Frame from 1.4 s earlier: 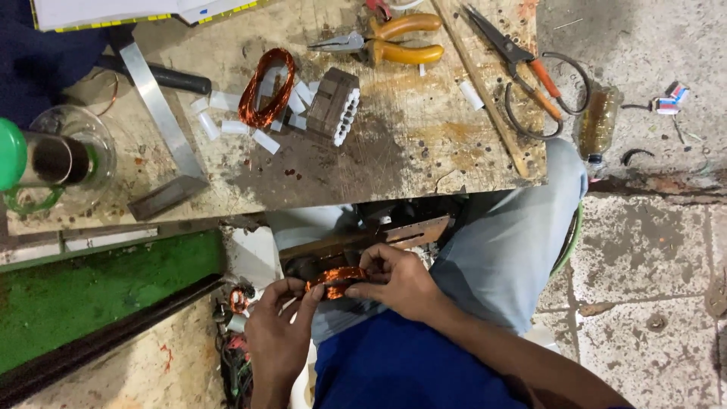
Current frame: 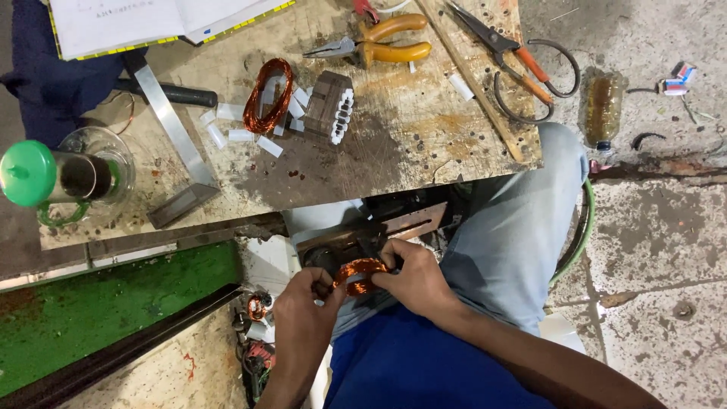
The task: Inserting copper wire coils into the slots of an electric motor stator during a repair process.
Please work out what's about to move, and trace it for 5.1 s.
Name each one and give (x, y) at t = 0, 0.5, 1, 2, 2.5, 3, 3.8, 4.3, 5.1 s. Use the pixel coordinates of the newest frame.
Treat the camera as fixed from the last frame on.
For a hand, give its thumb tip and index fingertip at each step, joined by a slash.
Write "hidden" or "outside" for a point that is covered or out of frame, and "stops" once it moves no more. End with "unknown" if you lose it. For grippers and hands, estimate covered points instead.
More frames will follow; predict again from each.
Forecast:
copper wire coil: (360, 276) (352, 266) (333, 260) (502, 217) (532, 187) (456, 195) (436, 217) (453, 180) (487, 108)
slotted coil winding jig with two pegs: (369, 234) (369, 234) (368, 232) (317, 303) (153, 91) (167, 100) stops
left hand: (341, 289)/(331, 290) (341, 269)/(337, 257) (335, 267)/(332, 258) (235, 336)/(242, 306) (121, 175)/(85, 178) (374, 227)/(378, 190) (430, 216)/(430, 229) (413, 205)/(420, 237) (344, 126)/(288, 88)
right hand: (379, 277)/(394, 270) (350, 303)/(359, 290) (344, 274)/(341, 259) (493, 239)/(479, 261) (516, 223)/(502, 245) (435, 231)/(445, 214) (424, 244)/(429, 237) (404, 260)/(412, 241) (478, 146)/(476, 172)

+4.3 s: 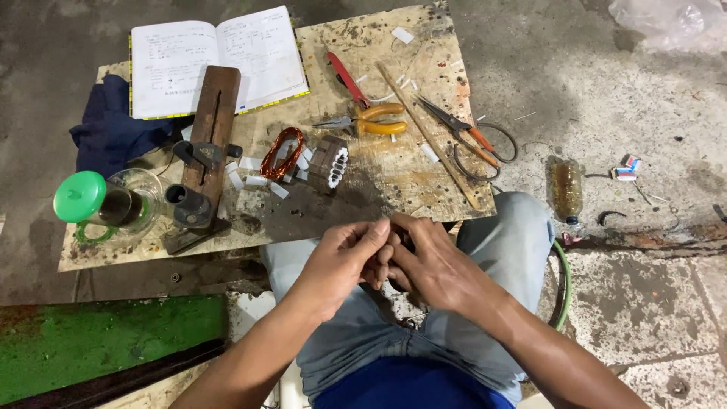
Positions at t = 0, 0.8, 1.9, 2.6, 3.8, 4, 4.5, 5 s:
copper wire coil: (420, 206) (440, 154) (403, 202) (391, 198) (392, 188) (392, 187) (392, 189) hidden
motor stator with white slot liners: (328, 162) (328, 162) (378, 185) (367, 196) (367, 196) (368, 194) (361, 203) (351, 211)
left hand: (389, 220)/(395, 249) (341, 161)/(304, 138) (363, 182)/(362, 168) (365, 197)/(356, 185) (356, 194)/(360, 188) (366, 189)/(364, 186) (355, 198)/(349, 200) (327, 193)/(315, 213)
right hand: (382, 269)/(390, 257) (434, 178)/(436, 200) (418, 222)/(420, 217) (409, 212)/(405, 208) (401, 206)/(406, 206) (401, 209)/(402, 203) stops

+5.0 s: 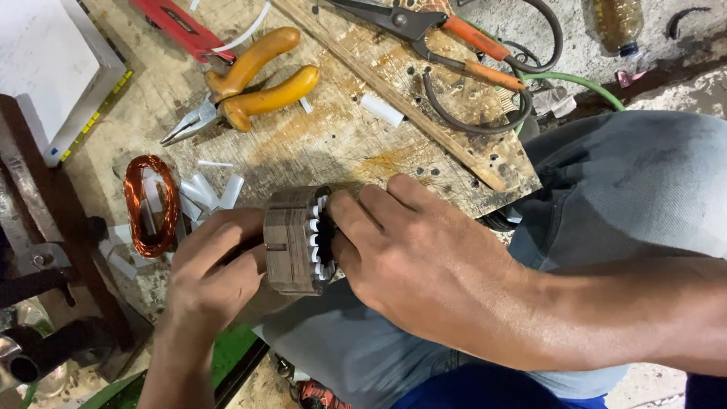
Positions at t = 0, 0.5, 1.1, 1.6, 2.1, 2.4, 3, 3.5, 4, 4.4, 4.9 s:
left hand: (242, 245)/(237, 288) (281, 228)/(282, 227) (280, 225)/(283, 235) (278, 217)/(279, 233) (299, 230)/(280, 240) (295, 234)/(279, 241) (299, 262)/(283, 228) (304, 236)/(284, 232) (287, 256)/(266, 251) (302, 243)/(274, 247) (298, 236)/(263, 252)
right hand: (351, 257)/(352, 234) (351, 256)/(352, 233) (359, 246)/(362, 237) (363, 258)/(363, 239) (372, 256)/(365, 243) (363, 256)/(364, 244) (361, 266)/(355, 243) (366, 269)/(356, 245) (381, 269)/(365, 244) (384, 275)/(368, 249) (364, 258)/(352, 229)

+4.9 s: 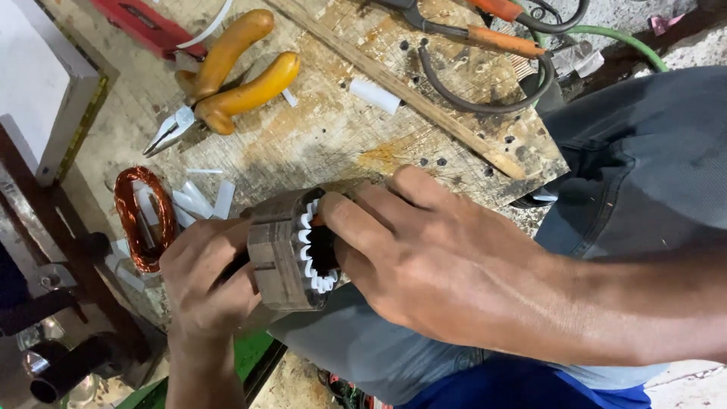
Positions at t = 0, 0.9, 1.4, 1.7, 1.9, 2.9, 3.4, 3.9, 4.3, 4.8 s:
copper wire coil: (320, 225) (320, 225) (322, 226) (323, 225) (324, 225) (336, 226) (337, 229) (341, 226) (333, 225) (333, 229)
left hand: (289, 245)/(252, 265) (287, 247)/(259, 267) (267, 240)/(259, 264) (287, 251)/(259, 269) (287, 259)/(251, 264) (261, 249)/(256, 274) (257, 253)/(260, 260) (267, 240)/(252, 260) (262, 234)/(247, 268) (267, 247)/(245, 270)
right hand: (357, 269)/(341, 238) (359, 271)/(326, 237) (359, 268)/(332, 242) (356, 266)/(334, 239) (364, 269)/(330, 241) (334, 259)/(318, 228) (334, 261)/(322, 240) (341, 258)/(339, 250) (341, 265)/(332, 251) (333, 279)/(338, 249)

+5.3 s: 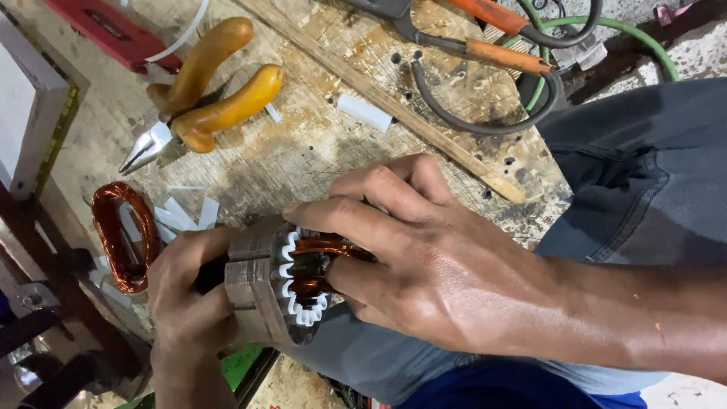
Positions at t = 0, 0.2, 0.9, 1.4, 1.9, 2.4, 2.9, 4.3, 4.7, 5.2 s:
motor stator with white slot liners: (274, 282) (275, 281) (275, 285) (276, 284) (274, 289) (276, 286) (274, 286) (266, 292) (259, 293) (268, 294)
left hand: (256, 259)/(240, 283) (243, 285)/(233, 283) (259, 273)/(241, 274) (244, 286)/(236, 272) (246, 280)/(231, 261) (253, 283)/(240, 274) (252, 280)/(238, 277) (233, 290)/(222, 265) (241, 287)/(211, 258) (240, 286)/(231, 280)
right hand: (336, 304)/(314, 270) (338, 303)/(331, 288) (342, 326)/(318, 288) (332, 302)/(350, 287) (338, 308)/(325, 282) (332, 305)/(327, 283) (341, 309)/(317, 270) (356, 345)/(327, 283) (384, 324)/(324, 284) (332, 294)/(315, 279)

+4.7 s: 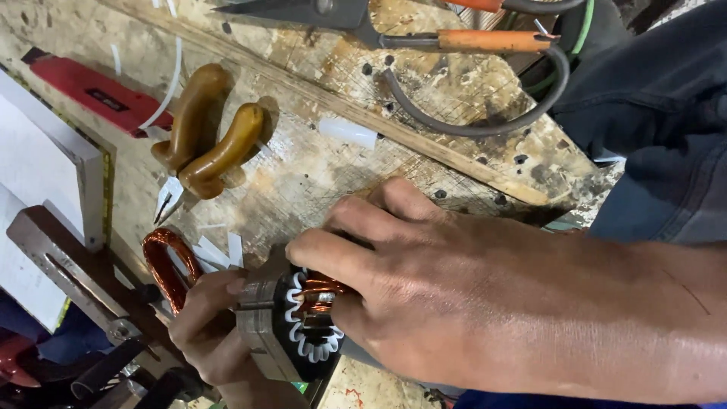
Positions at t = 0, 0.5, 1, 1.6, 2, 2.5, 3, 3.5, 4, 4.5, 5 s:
copper wire coil: (323, 291) (317, 292) (324, 288) (323, 289) (320, 286) (321, 285) (327, 279) (325, 283) (321, 287) (309, 296) (311, 301)
motor stator with white slot liners: (287, 316) (294, 317) (301, 312) (302, 313) (300, 311) (301, 313) (303, 306) (299, 310) (299, 308) stops
left hand: (269, 312)/(238, 289) (266, 313)/(258, 307) (274, 311)/(263, 306) (262, 315)/(258, 292) (278, 302)/(264, 308) (273, 314)/(267, 312) (264, 303)/(248, 296) (273, 309)/(257, 307) (264, 313)/(258, 348) (297, 321)/(255, 357) (324, 338)/(262, 364)
right hand: (402, 347)/(332, 314) (332, 333)/(318, 314) (344, 351)/(309, 314) (363, 339)/(322, 312) (357, 359)/(300, 311) (339, 341)/(316, 314) (365, 364)/(323, 323) (366, 343)/(324, 313) (344, 338)/(326, 311) (355, 345)/(345, 334) (376, 333)/(358, 344)

